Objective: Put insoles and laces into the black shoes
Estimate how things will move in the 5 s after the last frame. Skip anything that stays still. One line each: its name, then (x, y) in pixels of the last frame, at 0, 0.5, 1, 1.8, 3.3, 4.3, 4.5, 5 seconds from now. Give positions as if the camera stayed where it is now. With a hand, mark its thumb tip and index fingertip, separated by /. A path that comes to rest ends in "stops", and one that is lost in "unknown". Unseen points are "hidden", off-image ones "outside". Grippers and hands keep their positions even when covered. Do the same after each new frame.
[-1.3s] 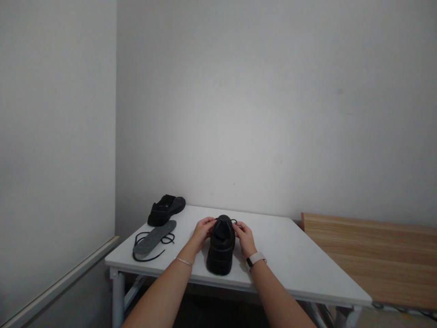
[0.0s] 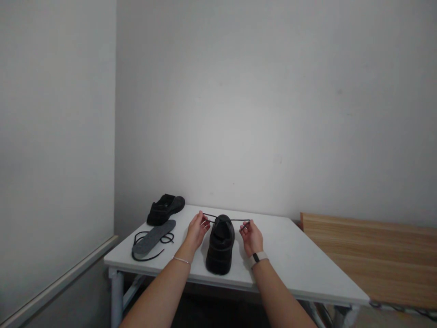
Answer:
left hand: (202, 212)/(205, 212) (204, 212)/(208, 213) (214, 218)/(215, 218) (214, 218)/(215, 218) (211, 217)/(211, 216) (210, 216)/(211, 216) (212, 217)/(212, 217) (201, 212)/(203, 212)
right hand: (249, 218)/(245, 219) (237, 220)/(234, 221) (231, 223)/(230, 223) (232, 221)/(232, 220) (237, 220)/(236, 220) (238, 221)/(237, 222) (235, 221)/(235, 223) (253, 219)/(251, 218)

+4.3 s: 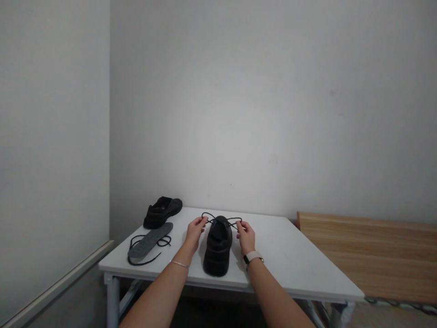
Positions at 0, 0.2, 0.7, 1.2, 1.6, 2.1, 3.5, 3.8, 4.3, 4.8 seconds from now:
left hand: (208, 218)/(208, 218) (209, 219)/(209, 218) (198, 214)/(200, 214) (193, 211)/(196, 210) (195, 213)/(199, 212) (195, 213)/(199, 212) (212, 219)/(213, 218) stops
right hand: (235, 221)/(235, 223) (233, 222)/(232, 223) (250, 220)/(248, 219) (251, 217)/(247, 216) (251, 217)/(248, 215) (271, 220)/(263, 215) (230, 221)/(230, 220) stops

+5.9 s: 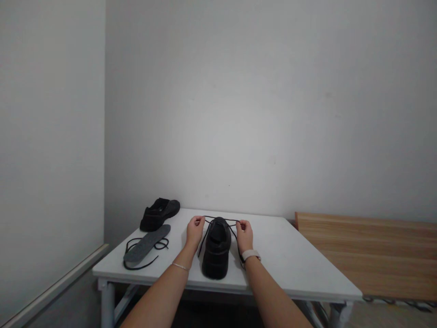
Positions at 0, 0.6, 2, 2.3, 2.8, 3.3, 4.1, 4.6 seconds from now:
black shoelace: (221, 221) (221, 220) (222, 223) (222, 222) (224, 223) (220, 217) (189, 215) (164, 242)
left hand: (206, 217)/(205, 216) (204, 217)/(203, 216) (206, 219)/(206, 218) (202, 218)/(203, 218) (186, 215)/(186, 216) (210, 202)/(211, 206) (182, 204)/(180, 208) (147, 231)/(149, 231)
right hand: (235, 220)/(236, 220) (240, 220)/(240, 219) (234, 222)/(232, 224) (240, 221)/(239, 222) (257, 223)/(255, 224) (238, 205)/(235, 209) (234, 214)/(232, 217) (240, 228)/(239, 231)

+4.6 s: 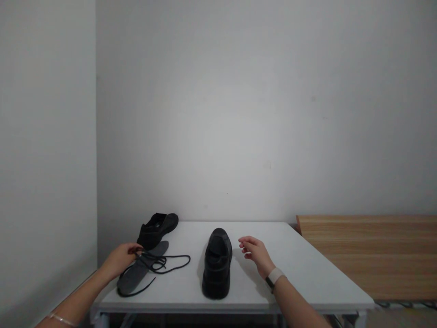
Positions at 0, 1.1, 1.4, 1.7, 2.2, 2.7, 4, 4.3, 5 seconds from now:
black shoe: (217, 264) (217, 264) (217, 264) (217, 264) (217, 264) (218, 261) (220, 244) (222, 243) (225, 245)
black shoelace: (160, 261) (148, 264) stops
left hand: (142, 251)/(144, 251) (222, 250)/(222, 244) (220, 249)/(222, 242) (222, 248)/(224, 239) (222, 243)/(221, 239) (219, 225)/(218, 225) (221, 217)/(221, 216) (224, 220)/(221, 213) (214, 253)/(217, 240)
right hand: (240, 238)/(239, 242) (231, 248)/(231, 252) (231, 249)/(231, 252) (231, 249)/(231, 252) (231, 246)/(231, 249) (224, 235)/(224, 230) (228, 214)/(226, 214) unknown

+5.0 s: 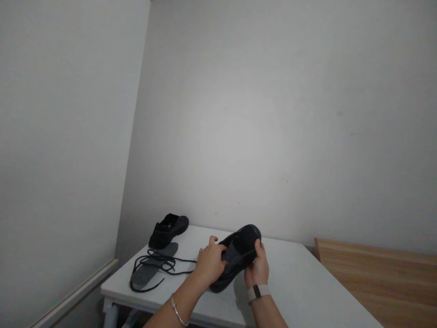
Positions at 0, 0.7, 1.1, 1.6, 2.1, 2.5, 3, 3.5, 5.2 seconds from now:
gray insole: (231, 258) (232, 257) (229, 258) (229, 262) (228, 261) (229, 261) (221, 271) (171, 258) hidden
left hand: (225, 264)/(228, 250) (226, 267)/(226, 252) (225, 260)/(223, 264) (223, 270)/(223, 279) (225, 261)/(225, 269) (223, 256)/(228, 269) (213, 277)/(219, 273) (163, 267)/(164, 266) unknown

